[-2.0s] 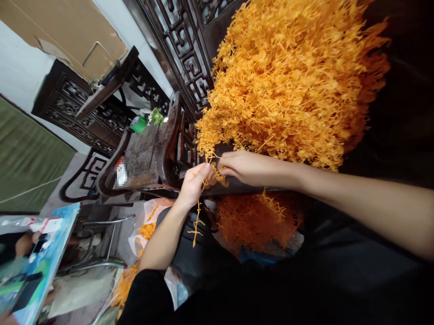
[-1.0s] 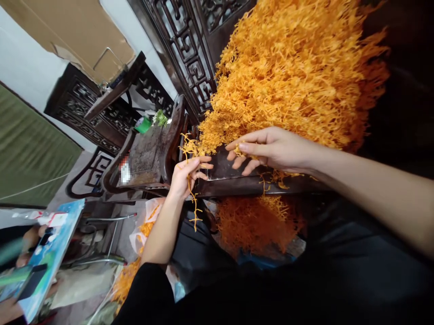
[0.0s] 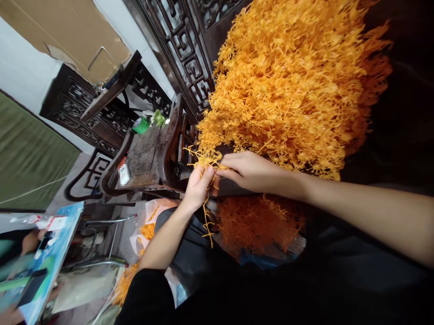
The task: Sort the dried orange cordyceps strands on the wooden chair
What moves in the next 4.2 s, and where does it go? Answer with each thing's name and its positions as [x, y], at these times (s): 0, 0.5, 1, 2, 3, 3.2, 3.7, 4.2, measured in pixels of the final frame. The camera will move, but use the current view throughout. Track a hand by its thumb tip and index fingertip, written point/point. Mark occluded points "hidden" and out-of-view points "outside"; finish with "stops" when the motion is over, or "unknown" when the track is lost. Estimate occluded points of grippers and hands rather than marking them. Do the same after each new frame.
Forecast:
thin orange cordyceps stem: [205, 185] [193, 186] [200, 189] [203, 193] [223, 190] [247, 206] hidden hidden
left hand: [214, 166]/[212, 176] [198, 170]/[199, 179] [213, 173]/[214, 180] [225, 177]/[219, 189] [227, 208]/[223, 195] [245, 227]/[240, 195] [256, 208]/[255, 207] [275, 191]/[267, 172]
right hand: [218, 169]/[224, 176] [225, 153]/[231, 163] [210, 164]/[213, 175] [213, 172]/[217, 175] [187, 130]/[191, 131] [199, 139]/[201, 133] [278, 57]/[291, 29] [318, 54]/[306, 50]

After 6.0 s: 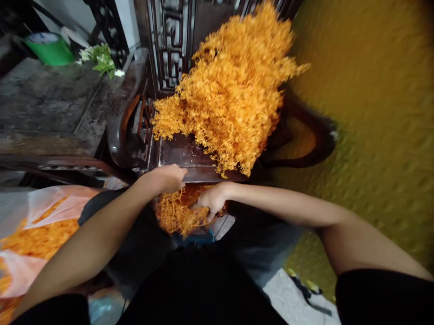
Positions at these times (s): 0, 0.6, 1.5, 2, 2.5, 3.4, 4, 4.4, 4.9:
branched orange cordyceps sprig: hidden hidden hidden hidden hidden [185, 146] [180, 159] [175, 158] [180, 155]
left hand: [184, 184]/[184, 176] [239, 104]/[227, 76] [248, 115]/[244, 88] [247, 115]/[241, 94] [220, 80]/[219, 60] [190, 140]/[187, 144] [180, 159]/[177, 166] [185, 166]/[177, 165] [184, 161]/[179, 168]
right hand: [210, 224]/[195, 213] [252, 67]/[263, 60] unknown

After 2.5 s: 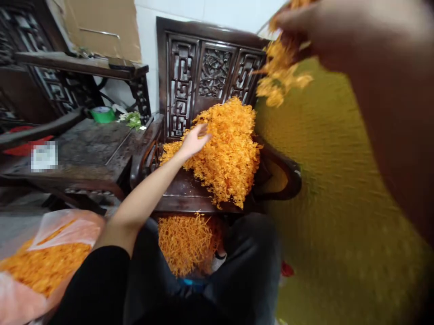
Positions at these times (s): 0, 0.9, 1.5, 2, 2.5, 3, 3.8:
branched orange cordyceps sprig: [281, 68] [185, 176] [181, 186] [177, 184] [181, 182] [171, 194] [175, 195]
left hand: [209, 136]/[209, 126] [188, 172]/[187, 175] [181, 185]/[178, 191] [184, 191]/[178, 191] [183, 187]/[179, 193] [179, 187]/[171, 196] [179, 192]/[175, 201]
right hand: [262, 45]/[263, 52] [196, 169]/[196, 145] [208, 150]/[204, 149] [178, 172]/[178, 180] [181, 170]/[179, 173] unknown

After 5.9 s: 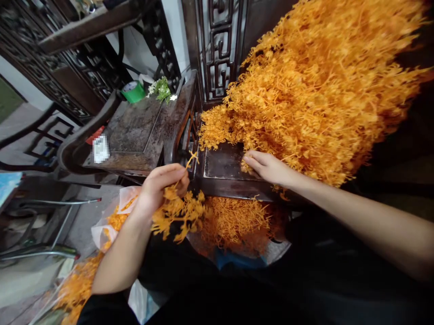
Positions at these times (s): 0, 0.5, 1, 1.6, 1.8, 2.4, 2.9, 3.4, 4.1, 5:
branched orange cordyceps sprig: [180, 208] [210, 178] [228, 184] [250, 181] [243, 169] [231, 171] [224, 177] [243, 173] [241, 156] [245, 187]
left hand: [187, 171]/[182, 187] [204, 159]/[206, 159] [236, 168]/[223, 167] [256, 148]/[247, 151] [242, 141]/[239, 144] [221, 130]/[213, 139] [214, 128]/[209, 143] [238, 150]/[223, 157] [237, 149]/[230, 152] [253, 180]/[236, 189]
right hand: [241, 159]/[246, 168] [209, 119]/[212, 119] [230, 176]/[234, 177] [252, 170]/[244, 175] [241, 200]/[240, 206] [253, 152]/[237, 163] [223, 167]/[220, 174] [249, 143]/[252, 151] [280, 113]/[266, 132] [259, 145]/[264, 153]

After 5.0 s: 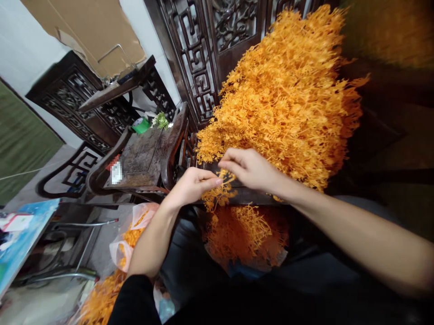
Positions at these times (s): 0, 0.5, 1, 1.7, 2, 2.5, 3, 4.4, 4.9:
branched orange cordyceps sprig: [219, 190] [202, 193] [203, 201] [204, 180] [209, 185] [196, 179] [206, 175] [181, 191] [230, 184]
left hand: [223, 183]/[215, 193] [212, 182]/[207, 190] [218, 184]/[211, 195] [193, 152]/[192, 163] [204, 152]/[203, 163] [187, 139]/[190, 151] [195, 146]/[196, 154] [162, 157]/[170, 164] [223, 179]/[221, 165]
right hand: [224, 157]/[230, 163] [221, 171]/[232, 176] [210, 175]/[213, 180] [213, 169]/[224, 182] [207, 179]/[206, 175] [223, 168]/[226, 178] [202, 176]/[210, 185] unknown

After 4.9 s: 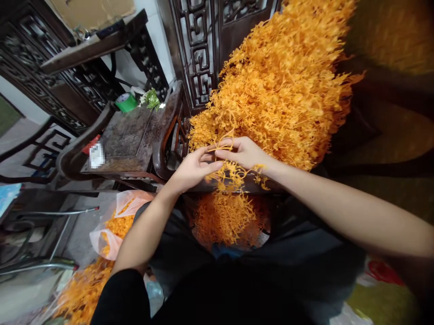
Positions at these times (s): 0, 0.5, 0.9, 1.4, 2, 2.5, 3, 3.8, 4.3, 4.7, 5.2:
branched orange cordyceps sprig: [229, 170] [225, 160] [214, 166] [206, 160] [206, 182] [236, 173] [237, 155] [207, 160] [197, 158] [188, 157] [181, 146]
left hand: [223, 164]/[219, 150] [194, 137]/[192, 152] [202, 140]/[213, 139] [185, 136]/[180, 150] [178, 127]/[181, 146] [213, 183]/[215, 157] [224, 163]/[220, 174] [193, 151]/[202, 152] unknown
right hand: [214, 152]/[211, 153] [234, 153]/[233, 157] [221, 164]/[222, 153] [210, 165]/[203, 144] [198, 175]/[193, 173] [222, 161]/[219, 163] unknown

